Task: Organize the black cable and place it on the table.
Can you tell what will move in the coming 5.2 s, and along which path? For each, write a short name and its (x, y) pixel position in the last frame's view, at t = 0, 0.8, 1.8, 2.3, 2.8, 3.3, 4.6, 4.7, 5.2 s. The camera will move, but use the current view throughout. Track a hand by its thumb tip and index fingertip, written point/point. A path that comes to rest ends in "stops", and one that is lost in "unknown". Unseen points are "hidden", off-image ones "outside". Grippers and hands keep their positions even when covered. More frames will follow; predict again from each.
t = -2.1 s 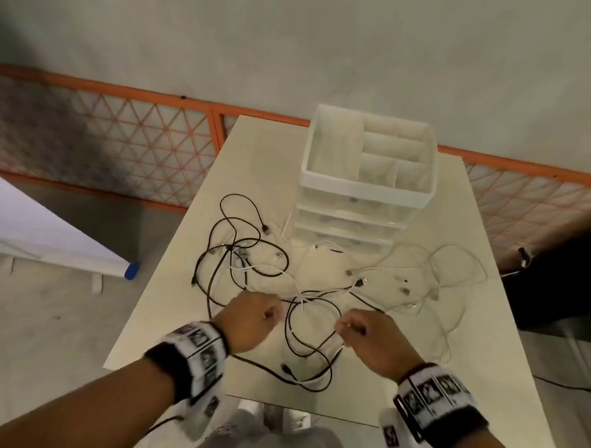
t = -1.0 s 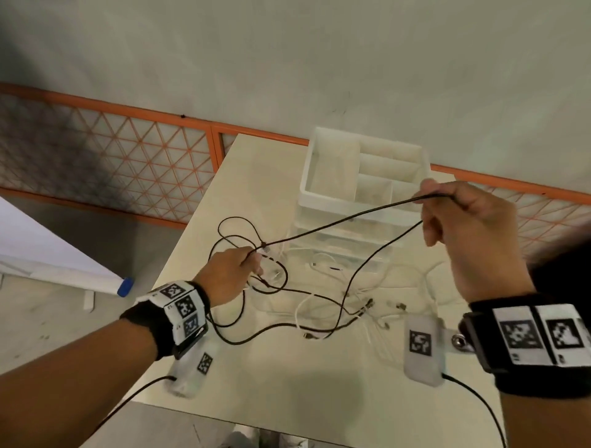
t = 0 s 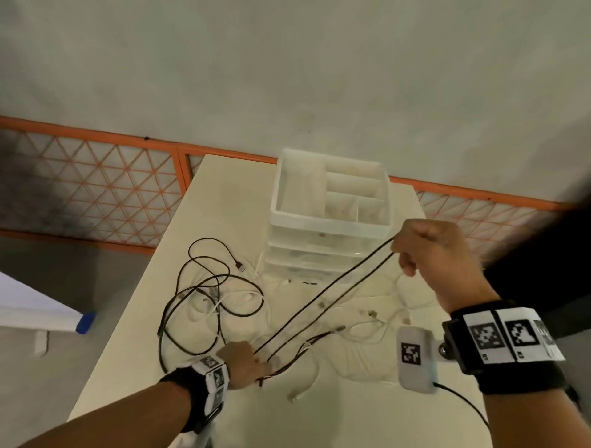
thin black cable: (337, 280) (386, 295) (348, 239) (359, 205) (370, 246) (356, 232) (361, 292) (364, 295) (365, 301)
white cable: (316, 362) (316, 362) (345, 288) (338, 225) (353, 225) (378, 203) (360, 197) (388, 171) (383, 181)
left hand: (280, 359)/(248, 375) (298, 280)/(308, 295) (303, 234)/(318, 246) (285, 153)/(296, 176) (327, 155)/(339, 175) (324, 138)/(338, 161) (293, 239)/(298, 261) (296, 236)/(307, 252) (301, 239)/(306, 259)
right hand: (394, 241)/(412, 258) (404, 303)/(402, 291) (350, 283)/(339, 283) (367, 343)/(364, 344) (342, 299)/(336, 319) (338, 294)/(347, 257) (451, 234)/(439, 240) (444, 215)/(431, 220) (419, 223)/(451, 175)

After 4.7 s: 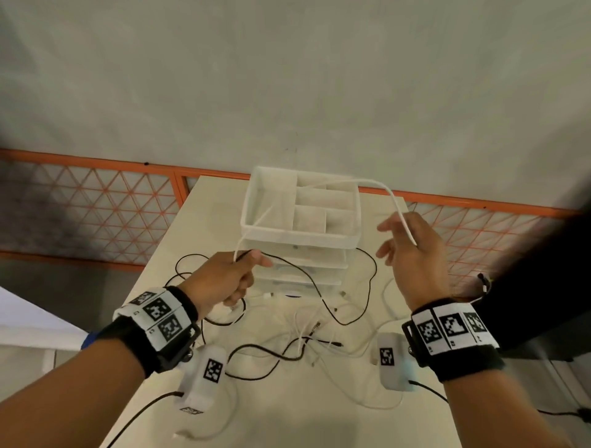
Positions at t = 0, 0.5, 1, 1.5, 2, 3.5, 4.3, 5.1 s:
thin black cable: (323, 303) (324, 310) (329, 308) (326, 298) (324, 288) (322, 249) (321, 265) (321, 281)
white cable: (332, 182) (332, 193) (347, 230) (308, 275) (312, 307) (318, 255) (278, 259) hidden
thin white cable: hidden hidden hidden (334, 354) (334, 354) (295, 300) (337, 242) (312, 287)
left hand: (257, 248)/(270, 263) (263, 250)/(269, 269) (273, 268)/(285, 281) (290, 264)/(294, 277) (267, 320)/(266, 338) (298, 265)/(303, 277) (257, 245)/(249, 260) (298, 274)/(307, 289)
right hand: (394, 222)/(382, 227) (379, 231)/(406, 183) (379, 206)/(422, 152) (339, 298)/(349, 250) (386, 250)/(388, 250) (298, 290)/(295, 287) (374, 223)/(376, 234) (331, 295)/(328, 255)

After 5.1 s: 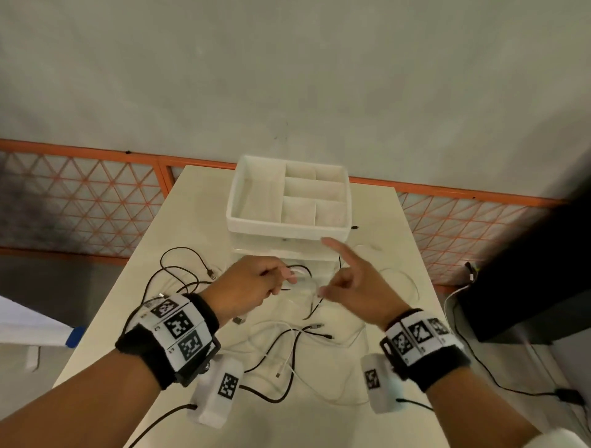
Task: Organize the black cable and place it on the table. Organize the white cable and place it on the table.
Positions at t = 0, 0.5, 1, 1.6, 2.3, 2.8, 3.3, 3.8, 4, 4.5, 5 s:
thin black cable: (309, 275) (305, 286) (321, 261) (315, 262) (294, 307) (303, 275) (280, 305) (288, 307) (305, 287) (317, 280) (281, 271)
thin white cable: (300, 282) (319, 292) (303, 267) hidden hidden hidden hidden hidden hidden hidden hidden
thin white cable: (337, 402) (337, 402) (331, 291) (304, 236) (308, 227) hidden hidden hidden hidden hidden hidden
thick black cable: (277, 400) (277, 400) (277, 400) (277, 400) (277, 400) (277, 400) (277, 400) (282, 300) (352, 244) (318, 238) (316, 173)
left hand: (286, 268)/(295, 284) (257, 301)/(268, 314) (266, 257)/(275, 266) (263, 246)/(266, 258) (238, 257)/(244, 275) (273, 274)/(283, 289) (247, 325)/(234, 345) (246, 322)/(242, 342) (232, 304)/(226, 322) (274, 232)/(279, 246) (239, 242)/(247, 270)
right hand: (320, 289)/(317, 248) (358, 321)/(369, 294) (351, 288)/(348, 300) (339, 232)/(342, 247) (382, 210)/(375, 205) (295, 295)/(295, 255) (301, 323)/(303, 287) (304, 297)/(302, 303) (383, 234)/(378, 234) (320, 256)/(318, 232) (363, 157)/(364, 180)

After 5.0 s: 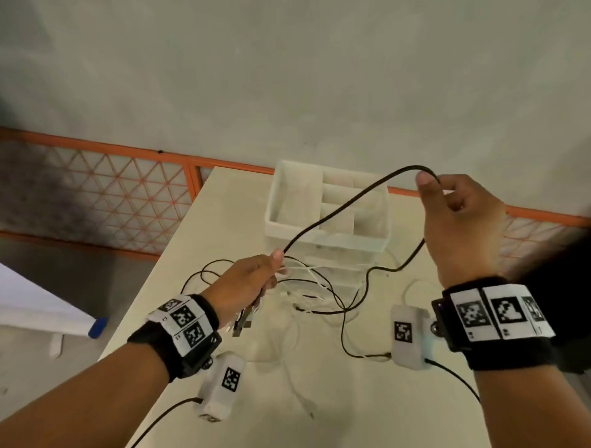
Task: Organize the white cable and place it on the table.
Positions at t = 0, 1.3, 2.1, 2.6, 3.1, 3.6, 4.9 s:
thin black cable: (323, 280) (341, 273) (334, 295) (324, 279) (304, 305) (337, 278) (329, 277)
thick black cable: (379, 183) (364, 236) (373, 273) (318, 283) (345, 301) (333, 297) (334, 297)
thin black cable: (344, 337) (344, 337) (344, 337) (344, 337) (344, 337) (301, 310) (355, 263)
left hand: (284, 248)/(286, 277) (266, 219)/(271, 236) (268, 242)/(273, 259) (307, 265)/(292, 289) (271, 314)/(271, 322) (288, 264)/(294, 275) (273, 250)/(277, 265)
right hand: (422, 169)/(421, 192) (427, 214)/(423, 241) (430, 207)/(426, 194) (306, 306)/(310, 268) (334, 321)/(331, 295) (321, 324)/(321, 311) (395, 261)/(399, 231)

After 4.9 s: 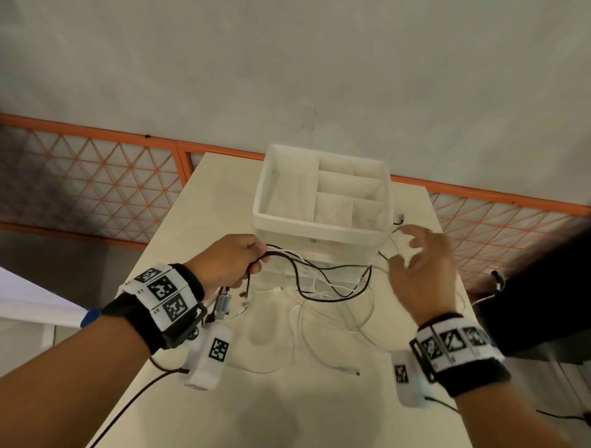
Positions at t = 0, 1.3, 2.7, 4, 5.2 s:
thick black cable: (328, 299) (307, 271) (326, 289) hidden hidden
thin black cable: (351, 267) (388, 284) (357, 293) hidden hidden
thick white cable: (314, 353) (316, 353) (333, 232) hidden hidden
bundle of black and white cables: hidden hidden hidden (331, 310) (319, 296)
left hand: (262, 245)/(266, 261) (287, 249)/(287, 253) (280, 206)/(270, 225) (288, 257)/(285, 273) (295, 302)/(297, 313)
right hand: (397, 257)/(402, 224) (315, 305)/(314, 302) (370, 297)/(368, 308) (388, 327)/(383, 290) (315, 307)/(312, 298)

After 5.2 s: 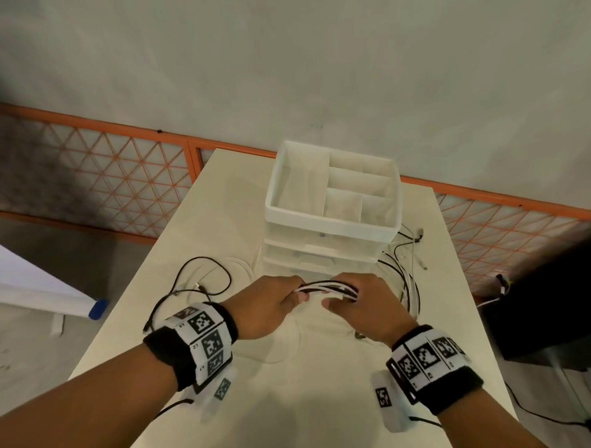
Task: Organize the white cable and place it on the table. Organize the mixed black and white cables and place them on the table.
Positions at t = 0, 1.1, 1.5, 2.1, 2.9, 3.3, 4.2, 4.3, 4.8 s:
bundle of black and white cables: (328, 288) (320, 276) (308, 285) (324, 290) (389, 269) (355, 249) (369, 228) (360, 228) (412, 236)
white cable: (291, 356) (291, 356) (291, 356) (291, 356) (257, 286) (341, 270) (322, 256) (325, 258) (312, 249)
left hand: (304, 292)/(306, 304) (309, 250)/(320, 261) (306, 254)/(302, 269) (241, 327)/(246, 320) (239, 290)/(245, 299) (345, 280)/(342, 296) (313, 238)/(320, 252) (316, 242)/(319, 253) (271, 246)/(277, 264)
right hand: (323, 298)/(321, 290) (304, 280)/(319, 275) (318, 277)/(304, 283) (315, 299)/(330, 311) (384, 275)/(381, 284) (353, 261)/(345, 264) (364, 237)/(357, 247) (354, 238)/(343, 243) (405, 243)/(402, 257)

